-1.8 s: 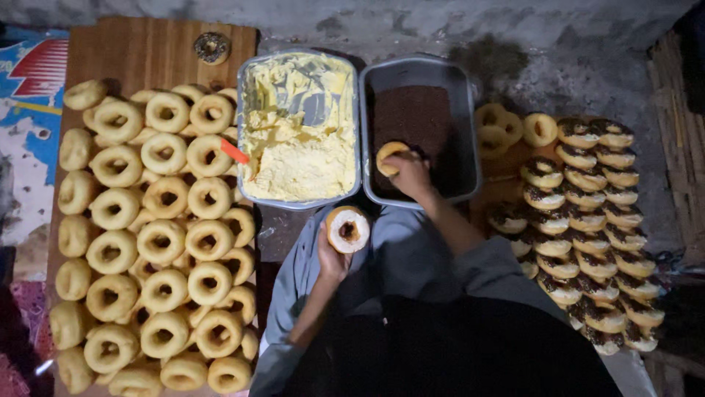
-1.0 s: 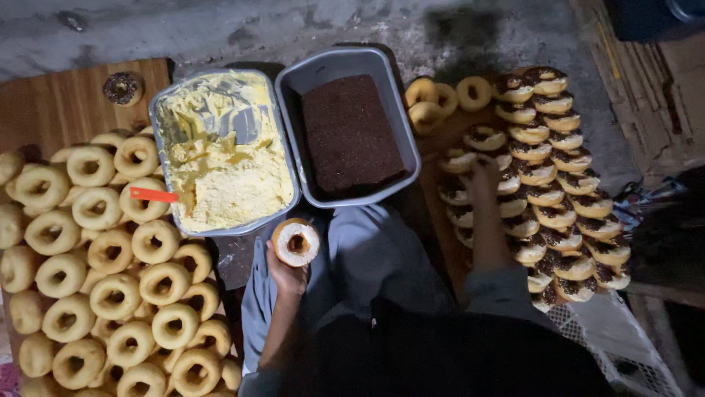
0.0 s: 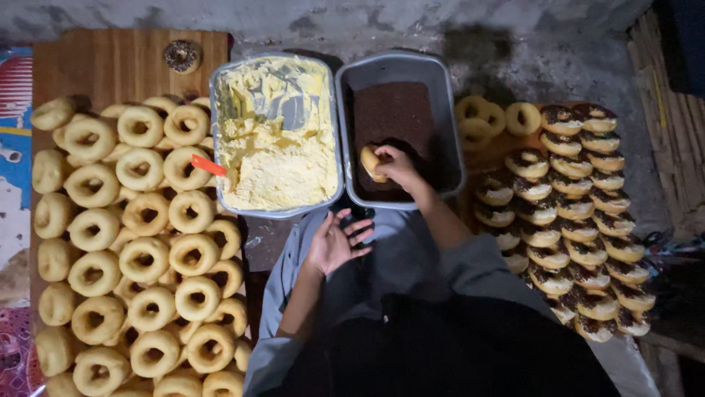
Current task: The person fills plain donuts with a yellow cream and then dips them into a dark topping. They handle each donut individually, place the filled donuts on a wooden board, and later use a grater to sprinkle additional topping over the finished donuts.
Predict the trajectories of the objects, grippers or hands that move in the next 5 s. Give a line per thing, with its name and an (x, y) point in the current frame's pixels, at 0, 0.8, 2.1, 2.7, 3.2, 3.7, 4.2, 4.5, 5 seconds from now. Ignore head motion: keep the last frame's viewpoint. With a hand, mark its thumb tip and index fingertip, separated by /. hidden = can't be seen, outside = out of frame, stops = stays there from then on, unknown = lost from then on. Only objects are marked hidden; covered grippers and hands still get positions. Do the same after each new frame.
ring donut: (374, 162) (510, 172) (488, 167) stops
ring donut: (491, 117) (491, 117) (495, 116) (390, 201) (327, 236) (344, 174) (270, 213) (292, 176) (269, 215)
ring donut: (523, 118) (523, 118) (527, 109) (357, 231) (311, 240) (283, 234) (274, 232) (276, 231) (284, 235)
left hand: (330, 212)/(350, 210) (320, 210)/(344, 207) (320, 210)/(345, 206) (355, 228)/(359, 219) (292, 236)/(314, 219) (263, 241)/(277, 222) (251, 236)/(266, 218) (252, 234)/(266, 217) (255, 230)/(276, 214)
right hand: (374, 171)/(373, 156) (513, 188)/(520, 179) (501, 116)/(513, 103) (387, 210)/(399, 179) (330, 244)/(331, 221) (339, 181)/(336, 164) (285, 229)/(272, 214) (292, 194)/(285, 179) (282, 228)/(271, 205)

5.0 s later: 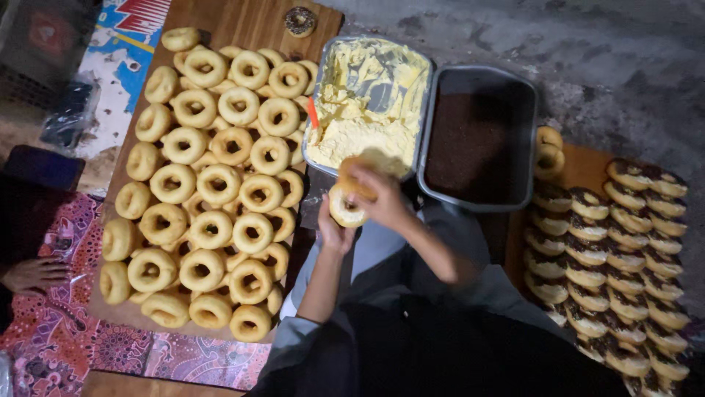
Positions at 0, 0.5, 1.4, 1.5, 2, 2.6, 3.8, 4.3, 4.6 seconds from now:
ring donut: (357, 176) (378, 192) (504, 186) (530, 193) (596, 181) (593, 188) stops
ring donut: (348, 206) (356, 199) (382, 221) (380, 219) (382, 216) (436, 215) (636, 191) (591, 167) (592, 165)
left hand: (322, 195)/(345, 186) (336, 187)/(360, 179) (358, 209)/(378, 206) (357, 208)/(376, 205) (360, 204)/(375, 199) (401, 204)/(420, 211) (383, 200)/(404, 201) stops
right hand: (354, 196)/(353, 172) (387, 226)/(373, 197) (527, 191)/(517, 180) (554, 200)/(550, 186) (605, 186)/(615, 184) (457, 199)/(440, 195) (630, 192)/(629, 185) (601, 156)/(614, 155) (542, 148)/(551, 141)

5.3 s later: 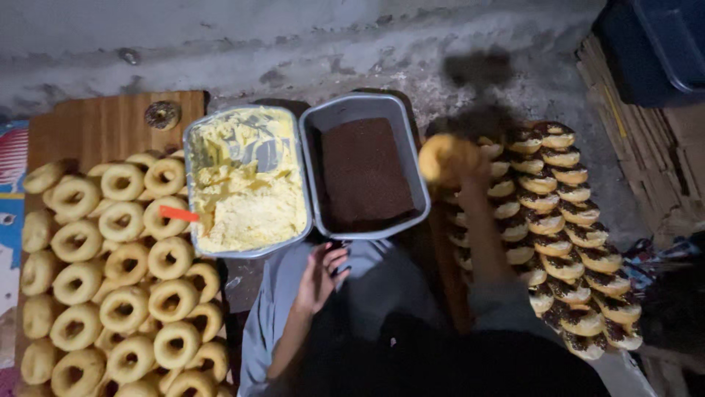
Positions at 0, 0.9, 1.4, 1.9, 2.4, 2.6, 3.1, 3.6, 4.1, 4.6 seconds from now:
ring donut: (439, 161) (235, 245) (251, 220) (254, 222) (245, 256) (253, 245) (337, 185) (364, 193) (458, 166) (450, 169)
ring donut: (458, 156) (242, 287) (236, 283) (242, 281) (247, 280) (261, 274) (285, 261) (310, 265) (306, 265) (315, 261)
left hand: (310, 255)/(331, 243) (218, 288)/(241, 266) (213, 292)/(233, 267) (219, 289)/(237, 265) (223, 280)/(243, 259) (236, 272)/(258, 253) (261, 260)/(282, 244) (284, 265)/(305, 252) (278, 265)/(299, 253) (290, 261)/(312, 252)
right hand: (454, 156)/(460, 146) (258, 261)/(239, 252) (263, 234)/(247, 228) (254, 237)/(244, 226) (260, 278)/(244, 262) (260, 263)/(250, 243) (338, 198)/(331, 180) (373, 191)/(367, 185) (473, 165)/(476, 156) (434, 180)/(432, 177)

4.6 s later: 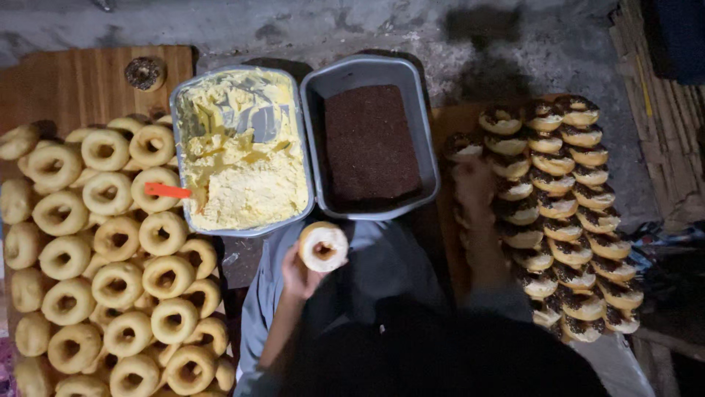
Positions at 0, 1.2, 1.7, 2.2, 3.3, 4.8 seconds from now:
ring donut: (323, 246) (419, 173) (460, 123) (663, 347) stops
wooden board of topped donuts: (536, 218) (536, 218) (536, 218) (536, 218) (536, 218) (582, 285)
white plastic crate: (608, 366) (608, 366) (608, 366) (608, 366) outside outside
left hand: (296, 244)/(319, 235) (318, 216)/(346, 225) (317, 213)/(348, 226) (318, 211)/(352, 226) (293, 244)/(332, 235) (456, 230)/(476, 241)
right hand: (452, 162)/(450, 159) (445, 162)/(435, 157) (477, 115)/(480, 114) (387, 221)/(385, 204) (576, 348)/(571, 339) (530, 374)/(532, 363)

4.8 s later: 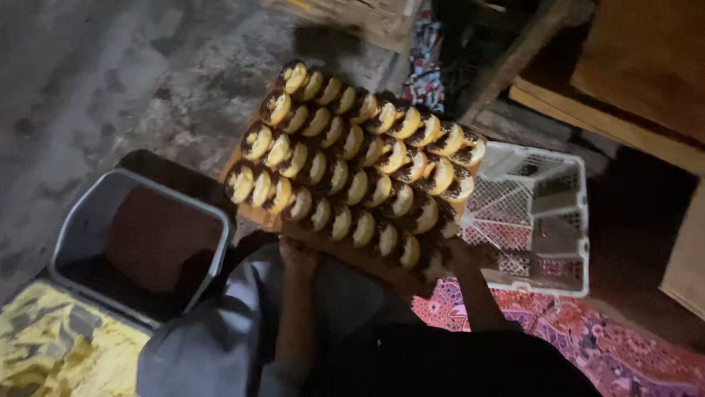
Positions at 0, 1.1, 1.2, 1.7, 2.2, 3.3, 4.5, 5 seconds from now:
wooden board of topped donuts: (355, 174) (490, 188) (474, 197) stops
small metal grater: hidden hidden hidden (526, 359) (526, 359) (530, 396) (443, 392) (339, 264)
block of cheese: hidden hidden hidden (544, 375) (544, 375) outside (492, 336) (369, 268)
left hand: (278, 226)/(301, 214) (355, 209)/(380, 211) (351, 204)/(373, 206) (326, 149)/(340, 152) (358, 182)/(367, 192) (377, 243)/(384, 251) (427, 294)/(453, 308) (362, 269)/(369, 277)
right hand: (434, 240)/(431, 231) (622, 293)/(623, 289) (648, 293)/(646, 294) (477, 311)/(472, 310) (448, 335)/(442, 333) outside (456, 286)/(489, 270) (401, 259)/(420, 243)

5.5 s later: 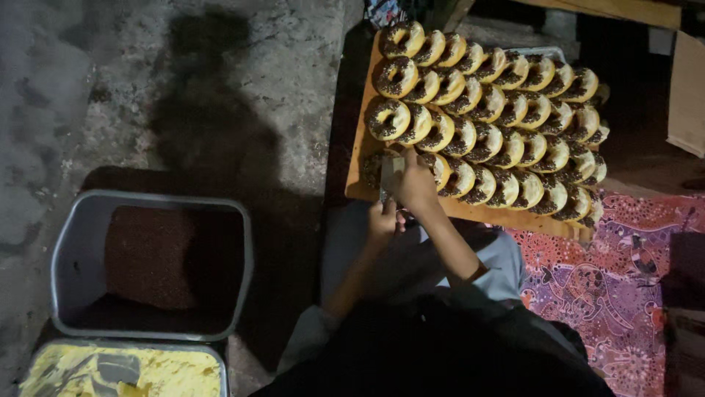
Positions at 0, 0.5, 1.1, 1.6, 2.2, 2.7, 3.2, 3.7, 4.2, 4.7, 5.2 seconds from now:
small metal grater: (389, 182) (394, 166) (412, 155) (420, 192) (416, 132) (452, 177) (463, 110) (465, 159) (490, 92) (503, 113) (519, 148)
block of cheese: (398, 167) (397, 154) (423, 138) (420, 134) (419, 100) (478, 101) (471, 70) (494, 76) (497, 67) (521, 64) (533, 83)
left hand: (392, 198)/(396, 209) (402, 206)/(407, 213) (420, 202)/(424, 200) (422, 236)/(420, 241) (437, 191)/(437, 186) (452, 238)/(451, 240) (469, 172)/(466, 162) (474, 210)/(474, 210) (487, 173)/(487, 163) (492, 188)/(489, 190) (505, 203)/(503, 194)
right hand: (396, 173)/(405, 151) (393, 165)/(407, 150) (427, 164)/(433, 150) (427, 151)/(435, 140) (433, 132)/(441, 123) (493, 142)/(498, 132) (469, 126)/(482, 115) (501, 121)/(508, 109) (485, 118)/(499, 108) (521, 123)/(531, 111) (514, 131)/(531, 119)

